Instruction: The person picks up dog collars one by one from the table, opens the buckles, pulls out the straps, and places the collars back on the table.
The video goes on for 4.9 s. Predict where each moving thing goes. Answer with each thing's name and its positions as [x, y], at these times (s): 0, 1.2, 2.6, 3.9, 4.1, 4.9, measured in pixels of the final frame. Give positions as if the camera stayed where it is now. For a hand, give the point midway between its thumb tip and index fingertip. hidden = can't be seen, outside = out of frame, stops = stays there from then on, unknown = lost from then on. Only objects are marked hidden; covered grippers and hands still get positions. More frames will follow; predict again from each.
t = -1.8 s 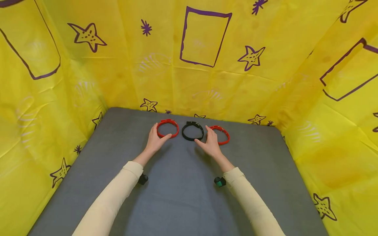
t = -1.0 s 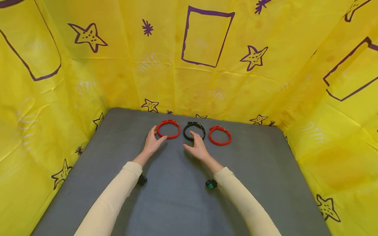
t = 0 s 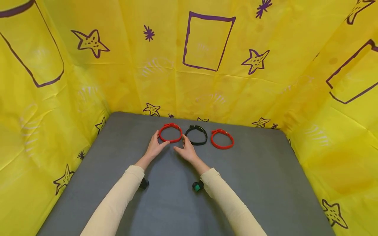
red dog collar: [171, 133] [172, 138] [177, 151] [193, 162] [193, 164] [195, 168]
left hand: [160, 136] [158, 138] [167, 151] [179, 167] [180, 168] [181, 171]
right hand: [176, 141] [179, 141] [187, 153] [198, 171] [199, 172] [203, 170]

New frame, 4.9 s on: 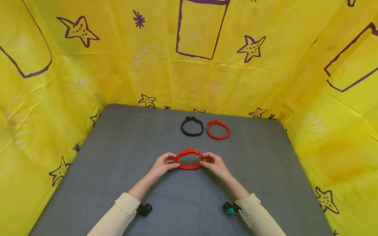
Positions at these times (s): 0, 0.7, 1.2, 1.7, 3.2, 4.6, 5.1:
left hand: [176, 162] [177, 160] [178, 161] [178, 162] [181, 160] [187, 161] [189, 161]
right hand: [198, 162] [198, 162] [198, 161] [198, 160] [195, 158] [191, 159] [191, 159]

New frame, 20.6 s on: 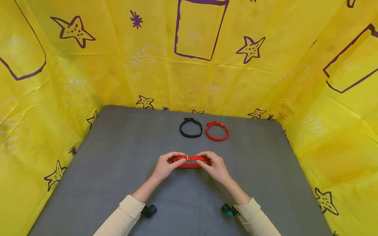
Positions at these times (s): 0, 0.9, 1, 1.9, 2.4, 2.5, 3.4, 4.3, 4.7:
red dog collar: [190, 163] [188, 166] [187, 166] [186, 165] [187, 165] [188, 165] [193, 150] [196, 144] [195, 144]
left hand: [182, 159] [169, 155] [168, 154] [158, 149] [155, 149] [154, 148] [153, 138] [156, 136] [155, 136]
right hand: [194, 161] [201, 162] [202, 162] [207, 162] [216, 158] [218, 156] [231, 146] stops

